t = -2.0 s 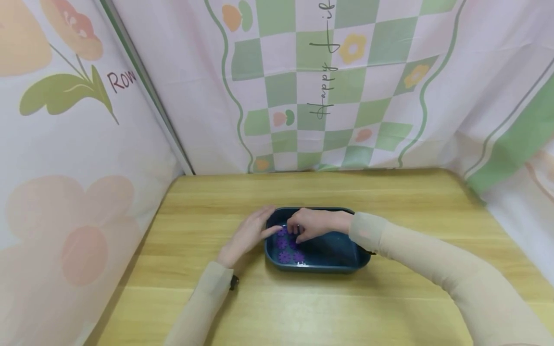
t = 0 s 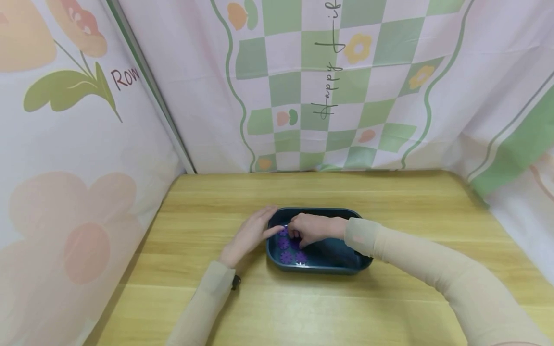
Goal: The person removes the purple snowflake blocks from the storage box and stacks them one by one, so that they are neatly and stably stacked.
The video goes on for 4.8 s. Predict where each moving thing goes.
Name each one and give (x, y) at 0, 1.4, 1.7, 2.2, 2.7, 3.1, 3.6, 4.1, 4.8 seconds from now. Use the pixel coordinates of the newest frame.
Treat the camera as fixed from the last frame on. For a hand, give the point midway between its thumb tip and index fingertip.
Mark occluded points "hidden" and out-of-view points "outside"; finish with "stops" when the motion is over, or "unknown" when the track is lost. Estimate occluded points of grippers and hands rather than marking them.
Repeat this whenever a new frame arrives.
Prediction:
purple snowflake block: (295, 244) (296, 244) (295, 244) (296, 243) (298, 243) (302, 241) (304, 239) (311, 233) (328, 220)
right hand: (306, 243) (309, 245) (307, 245) (308, 245) (309, 246) (314, 243) (315, 242) (323, 237) (341, 222)

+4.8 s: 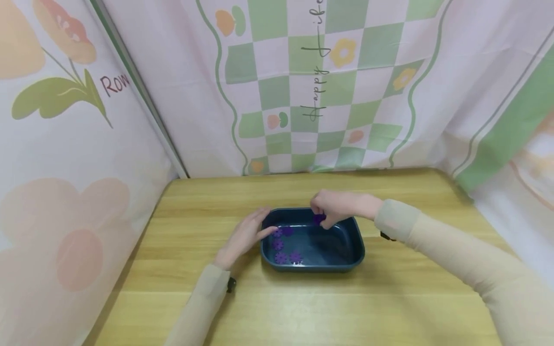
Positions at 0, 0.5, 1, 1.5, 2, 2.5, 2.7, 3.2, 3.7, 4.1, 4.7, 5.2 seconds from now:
purple snowflake block: (319, 219) (335, 212) (348, 209) (362, 212) (376, 221) (381, 227) (383, 228) (386, 231) stops
right hand: (332, 221) (348, 214) (362, 212) (378, 213) (392, 223) (396, 230) (398, 231) (399, 234) (399, 235) (398, 234) (398, 233) (394, 224)

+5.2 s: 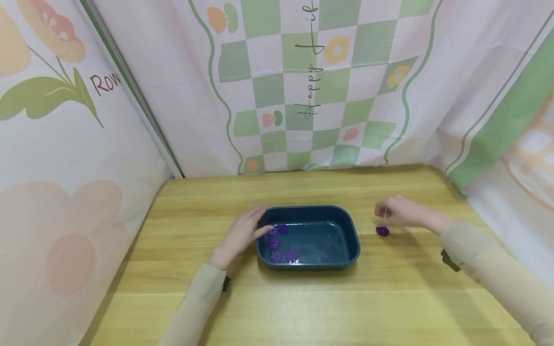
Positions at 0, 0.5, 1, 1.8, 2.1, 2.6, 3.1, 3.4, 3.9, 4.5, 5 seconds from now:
right hand: (389, 221) (377, 212) (364, 213) (348, 222) (341, 223) (330, 227) (321, 229) (316, 230) (308, 233) (302, 237) (300, 241)

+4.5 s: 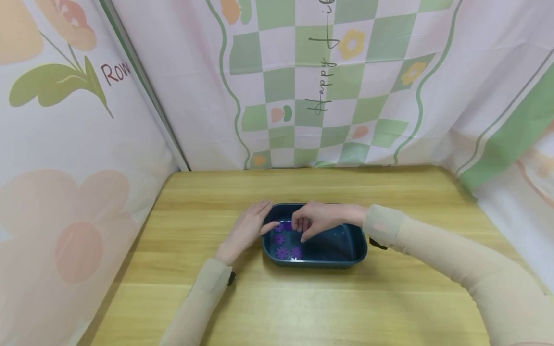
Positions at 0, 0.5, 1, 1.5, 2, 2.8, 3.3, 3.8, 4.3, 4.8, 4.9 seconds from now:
purple snowflake block: (296, 253) (296, 253) (296, 253) (296, 253) (296, 253) (295, 254) (295, 253) (298, 252) (302, 248) (306, 241) (308, 240)
right hand: (309, 235) (308, 239) (307, 247) (307, 249) (307, 252) (306, 252) (307, 254) (309, 253) (313, 251) (318, 244) (320, 242)

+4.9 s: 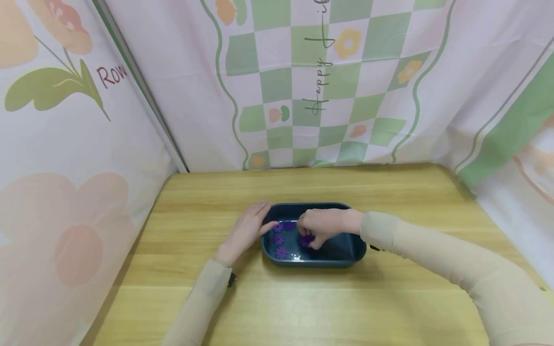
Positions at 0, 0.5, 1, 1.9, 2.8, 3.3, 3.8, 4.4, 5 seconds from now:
purple snowflake block: (307, 239) (315, 230) (324, 223) (345, 210) (366, 208) (375, 212) (380, 216) (385, 223) (388, 225)
right hand: (319, 242) (328, 233) (337, 226) (359, 212) (383, 210) (390, 215) (395, 220) (399, 225) (401, 227)

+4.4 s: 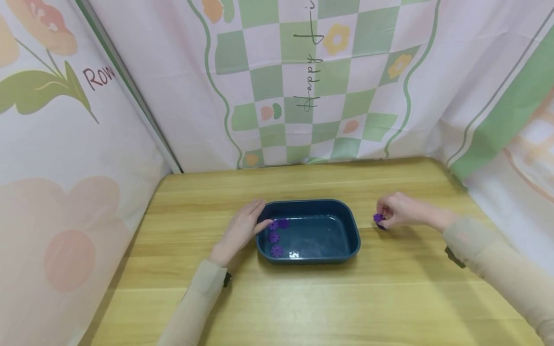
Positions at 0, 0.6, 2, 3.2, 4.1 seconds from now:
right hand: (392, 220) (394, 222) (393, 225) (393, 224) (387, 210)

